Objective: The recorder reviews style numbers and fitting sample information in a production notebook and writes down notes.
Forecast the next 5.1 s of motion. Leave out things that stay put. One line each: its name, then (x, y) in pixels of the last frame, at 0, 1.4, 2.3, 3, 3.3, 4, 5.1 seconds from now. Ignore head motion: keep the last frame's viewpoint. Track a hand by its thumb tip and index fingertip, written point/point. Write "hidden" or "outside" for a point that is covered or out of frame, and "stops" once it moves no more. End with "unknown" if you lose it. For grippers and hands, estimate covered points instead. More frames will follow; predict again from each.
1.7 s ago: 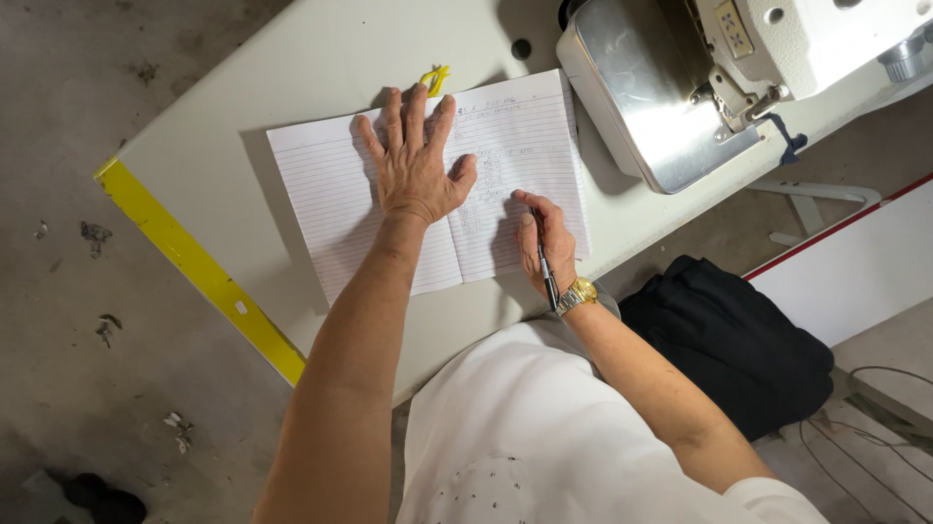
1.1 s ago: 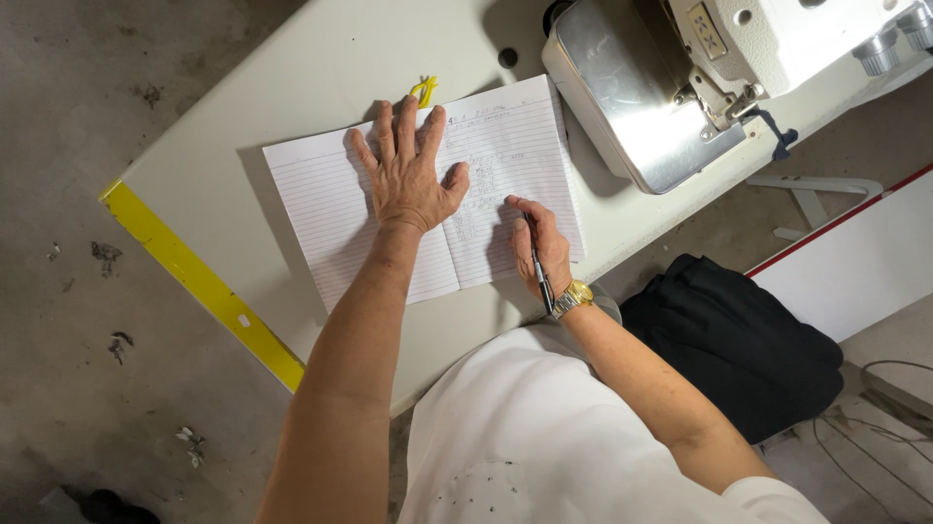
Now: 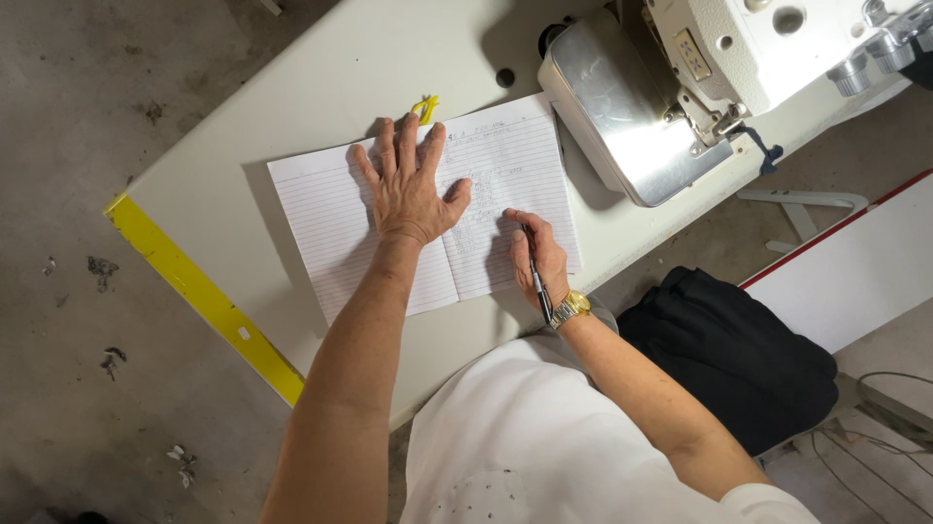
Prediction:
black and clear ballpoint pen: (536, 277) (536, 275) (541, 249) (541, 254) (537, 254) (533, 251) (515, 250)
left hand: (461, 183)/(439, 126) (465, 189)/(438, 127) (467, 184)/(442, 119) (469, 183)/(441, 119) (468, 183)/(442, 119) (467, 177)/(441, 110) (466, 171)/(440, 105)
right hand: (520, 231)/(519, 217) (520, 230)/(521, 216) (517, 216)/(516, 204) (521, 216)/(524, 202) (519, 218)/(525, 209) (514, 214)/(515, 208) (488, 223)/(501, 228)

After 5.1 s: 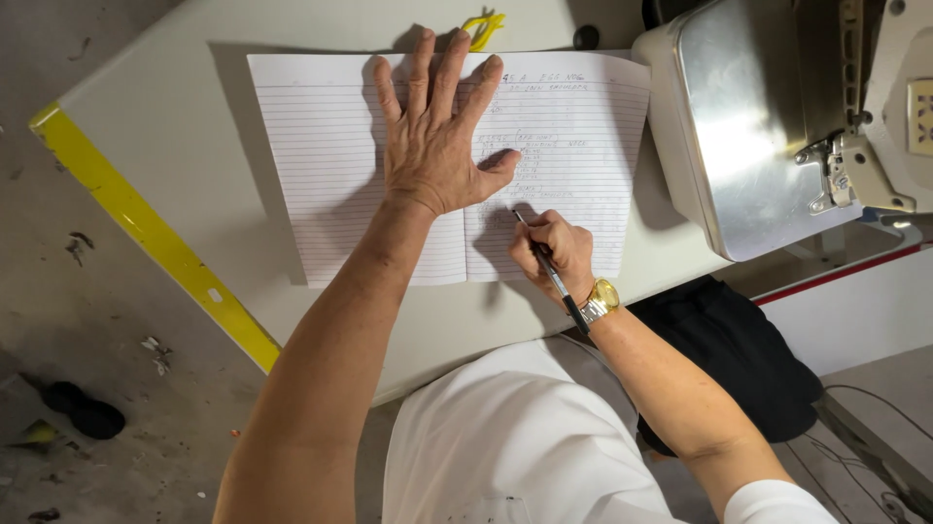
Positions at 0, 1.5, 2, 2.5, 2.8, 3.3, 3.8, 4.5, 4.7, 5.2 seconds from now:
right hand: (522, 227)/(539, 242) (523, 218)/(537, 235) (521, 217)/(538, 234) (526, 217)/(541, 235) (523, 218)/(540, 235) (526, 218)/(540, 236) (532, 216)/(544, 233) (546, 217)/(557, 237) stops

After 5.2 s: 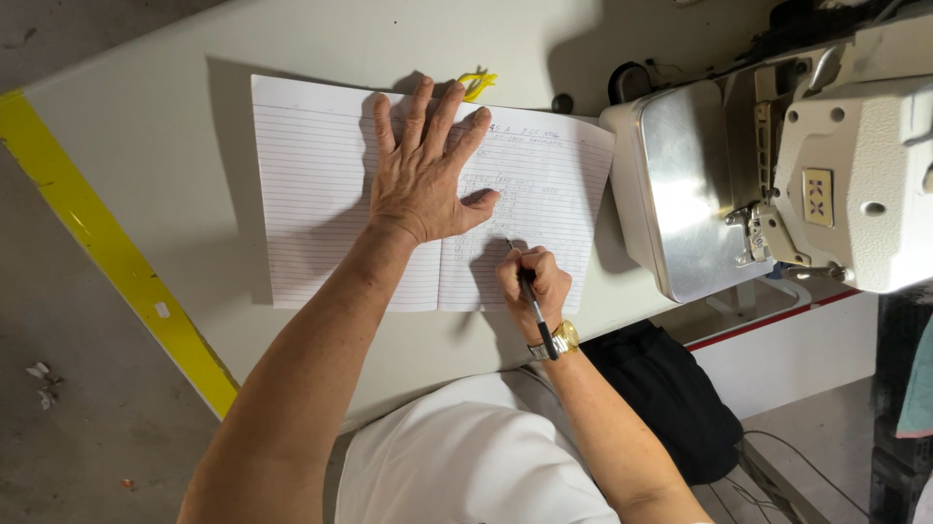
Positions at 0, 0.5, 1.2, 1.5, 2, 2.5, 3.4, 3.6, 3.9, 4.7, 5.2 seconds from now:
right hand: (519, 254)/(527, 271) (522, 255)/(529, 273) (527, 253)/(533, 275) (526, 252)/(532, 274) (526, 252)/(532, 274) (528, 252)/(534, 274) (496, 262)/(511, 274) (496, 259)/(510, 273) (492, 257)/(506, 271) (494, 255)/(508, 272) (500, 253)/(511, 272)

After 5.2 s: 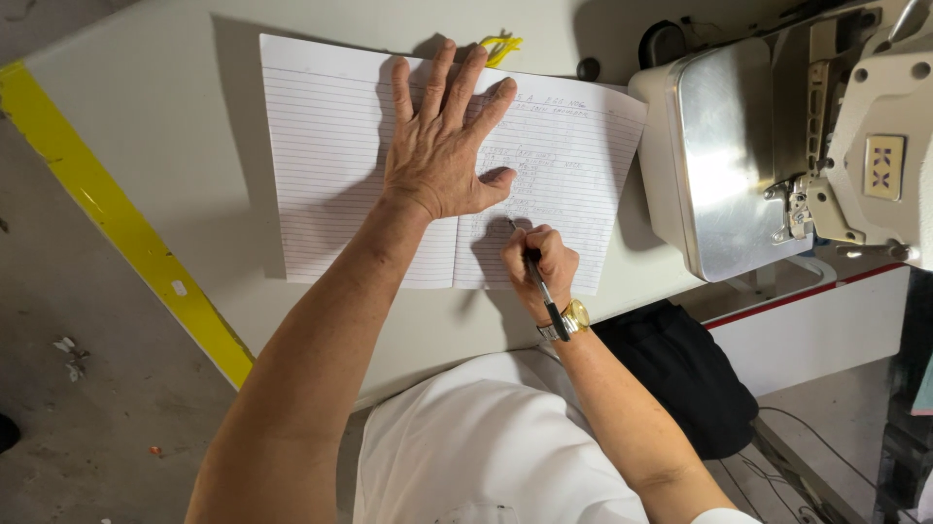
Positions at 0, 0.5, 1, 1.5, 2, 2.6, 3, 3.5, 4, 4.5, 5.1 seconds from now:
black and clear ballpoint pen: (539, 279) (540, 282) (540, 284) (555, 286) (551, 282) (554, 279) (562, 280) (565, 273) (564, 273) (549, 286) (542, 280)
left hand: (503, 173)/(505, 82) (504, 173)/(505, 80) (505, 172)/(504, 81) (505, 172)/(504, 80) (505, 171)/(504, 80) (504, 169)/(504, 78) (504, 171)/(504, 80) (506, 162)/(503, 76) (505, 157)/(502, 75) (520, 163)/(502, 73) (517, 165)/(500, 74)
right hand: (521, 231)/(532, 251) (523, 234)/(534, 252) (525, 235)/(535, 253) (539, 238)/(551, 255) (536, 235)/(548, 254) (535, 239)/(546, 256) (549, 237)/(558, 253) (548, 229)/(558, 247) (547, 225)/(559, 247) (522, 240)/(538, 254) (516, 235)/(530, 250)

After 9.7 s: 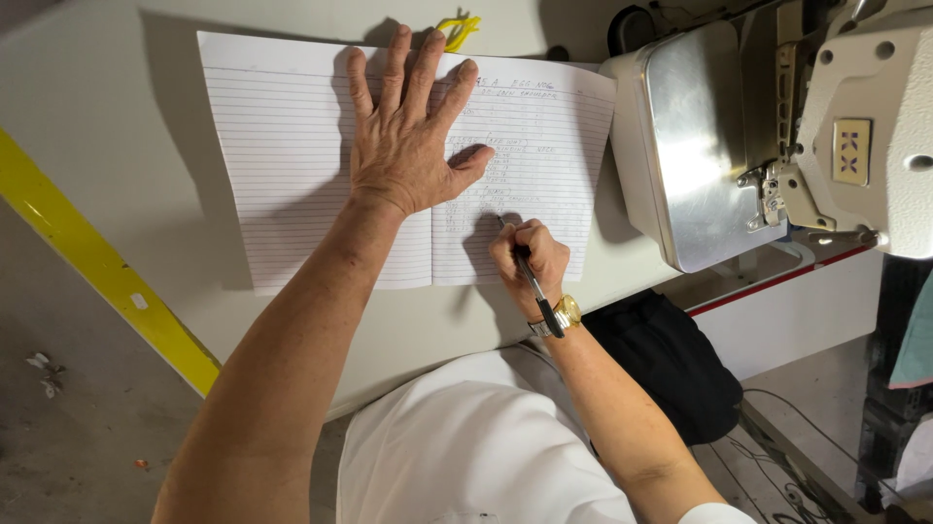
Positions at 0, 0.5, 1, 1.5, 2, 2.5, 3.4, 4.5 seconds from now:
right hand: (510, 230)/(520, 247) (516, 230)/(524, 248) (518, 234)/(527, 249) (512, 237)/(527, 250) (495, 238)/(509, 255) stops

